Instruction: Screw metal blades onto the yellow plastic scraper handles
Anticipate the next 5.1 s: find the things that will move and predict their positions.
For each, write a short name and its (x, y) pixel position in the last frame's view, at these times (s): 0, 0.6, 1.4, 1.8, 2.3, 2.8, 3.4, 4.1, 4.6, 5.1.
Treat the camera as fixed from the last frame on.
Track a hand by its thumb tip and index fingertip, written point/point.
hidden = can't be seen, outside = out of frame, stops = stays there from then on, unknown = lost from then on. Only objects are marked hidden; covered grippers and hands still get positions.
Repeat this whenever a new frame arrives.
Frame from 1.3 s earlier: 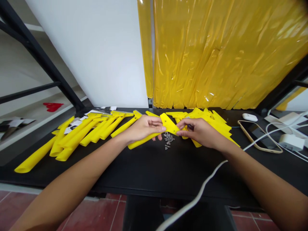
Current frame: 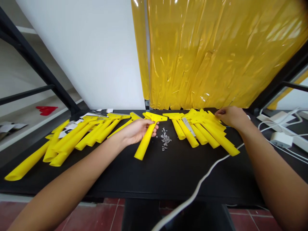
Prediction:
yellow plastic scraper handle: (147, 135) (162, 129) (194, 122) (192, 123) (189, 128) (187, 135) stops
yellow plastic scraper handle: (121, 127) (121, 127) (121, 127) (122, 127) (122, 123) (142, 133) (145, 138) (143, 136) (143, 135) (146, 137)
small dark screwdriver: hidden hidden hidden hidden hidden (191, 115) (170, 108) (168, 109) (167, 110) (168, 118)
thin metal blade: hidden hidden hidden hidden hidden hidden hidden (157, 116) (156, 117) (165, 124)
left hand: (155, 123)/(158, 124) (157, 117)/(159, 117) (146, 126)/(142, 121) (136, 118)/(133, 118) (131, 118)/(129, 118) (158, 121)/(156, 123) (159, 123)/(159, 128) (160, 124)/(159, 128) (159, 123)/(159, 128) (162, 130)/(162, 136)
right hand: (214, 112)/(218, 116) (164, 141)/(170, 144) (191, 123)/(197, 118) (186, 123)/(193, 116) (188, 117)/(186, 109) (185, 119)/(180, 117) (171, 98)/(170, 102) (169, 100)/(168, 104) (166, 106)/(164, 111) (167, 112)/(159, 114)

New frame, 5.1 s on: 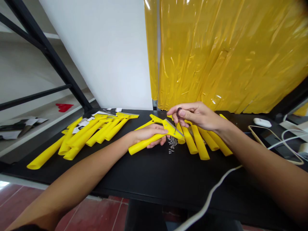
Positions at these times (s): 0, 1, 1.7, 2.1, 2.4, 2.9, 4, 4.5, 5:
small dark screwdriver: (178, 120) (178, 113) (176, 115) (176, 117) (176, 116) (177, 118) (178, 110) (171, 115) (172, 114)
right hand: (177, 113)/(168, 115) (182, 98)/(175, 98) (176, 104)/(173, 108) (172, 113)/(168, 112) (175, 106)/(175, 109) (175, 107)/(173, 113) (179, 101)/(175, 102) (175, 106)/(173, 107) (174, 107)/(172, 108)

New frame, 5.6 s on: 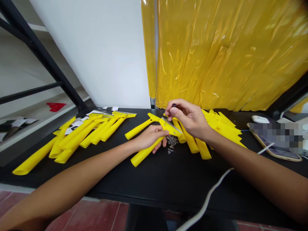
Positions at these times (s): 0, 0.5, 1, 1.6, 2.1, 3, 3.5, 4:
thin metal blade: (173, 126) (175, 128) stops
left hand: (171, 132)/(168, 137) (171, 132)/(170, 138) (171, 134)/(171, 141) stops
right hand: (170, 110)/(168, 113) (171, 108)/(166, 106) (175, 104)/(175, 109) (173, 103)/(167, 107) (171, 104)/(164, 105) (175, 101)/(171, 105) (170, 107)/(174, 107) (170, 110)/(171, 106)

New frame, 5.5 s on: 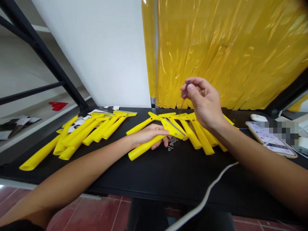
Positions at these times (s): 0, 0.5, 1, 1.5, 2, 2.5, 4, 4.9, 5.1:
yellow plastic scraper handle: (152, 142) (148, 132) (153, 132) (152, 133) (150, 130) (151, 131) (151, 134) (144, 125) (145, 125)
yellow plastic scraper handle: (141, 126) (141, 126) (141, 126) (141, 126) (141, 126) (141, 126) (141, 126) (143, 116) (143, 117)
thin metal blade: (175, 126) (176, 129) (177, 131) (178, 132) (194, 120) (192, 126) hidden (193, 129) (193, 129)
yellow plastic clamp plate: hidden hidden (174, 130) (174, 131) (170, 127) (170, 128) (185, 126) (214, 125) (214, 125)
left hand: (172, 132)/(171, 139) (160, 129)/(159, 129) (162, 130)/(167, 127) (163, 131)/(172, 126) (159, 128)/(168, 124) (161, 129)/(166, 123) (161, 130)/(170, 124) (142, 119)/(144, 115) (148, 125)/(146, 119)
right hand: (188, 85)/(187, 84) (182, 117)/(181, 117) (175, 142)/(174, 123) (177, 143)/(175, 118) (195, 132)/(190, 111) (197, 133)/(189, 127) (188, 133)/(185, 112) (214, 111)/(220, 116) (214, 111)/(218, 116)

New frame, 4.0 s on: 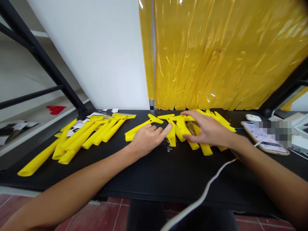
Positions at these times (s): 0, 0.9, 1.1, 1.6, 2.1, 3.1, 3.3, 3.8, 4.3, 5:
yellow plastic scraper handle: (151, 135) (144, 127) (144, 127) (140, 129) stops
yellow plastic scraper handle: (140, 126) (142, 119) (142, 120) (137, 124) (131, 128) stops
yellow plastic scraper handle: hidden hidden hidden hidden (104, 128) (151, 142) (152, 142) (150, 124) (153, 132) (153, 132)
small dark screwdriver: hidden hidden hidden hidden (218, 107) (193, 120) (187, 126) (203, 113) (183, 129) (178, 129)
yellow plastic clamp plate: (183, 127) (211, 125) (211, 125) (211, 125) (211, 125) hidden hidden hidden hidden hidden
left hand: (160, 132)/(169, 126) (141, 121)/(143, 117) (147, 127)/(145, 121) (146, 121)/(141, 119) (126, 124)/(124, 123) (167, 130)/(165, 133) (166, 129)/(165, 133) (160, 124)/(161, 113) (162, 133)/(160, 130) (162, 133)/(161, 131)
right hand: (186, 134)/(183, 113) (211, 112)/(217, 117) (211, 111)/(215, 116) (211, 108)/(212, 110) (210, 105)/(209, 101) (197, 121)/(192, 119) (190, 128)/(185, 126) (222, 110)/(214, 108) (189, 129)/(183, 128) (180, 134)/(170, 131)

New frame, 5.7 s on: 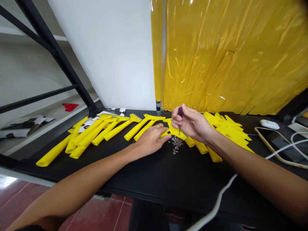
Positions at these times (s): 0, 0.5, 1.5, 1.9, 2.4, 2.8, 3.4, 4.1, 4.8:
left hand: (172, 135)/(170, 135) (171, 134)/(169, 133) (170, 134)/(169, 132) (170, 134)/(169, 132) (170, 133)/(170, 132) (171, 135)/(169, 133) (174, 139)/(172, 138) stops
right hand: (184, 100)/(174, 115) (184, 99)/(181, 115) (183, 101)/(182, 116) (183, 101)/(181, 115) (189, 99)/(181, 114) (199, 90)/(186, 112) (205, 88)/(190, 112) (204, 88)/(190, 113) (200, 91)/(189, 113)

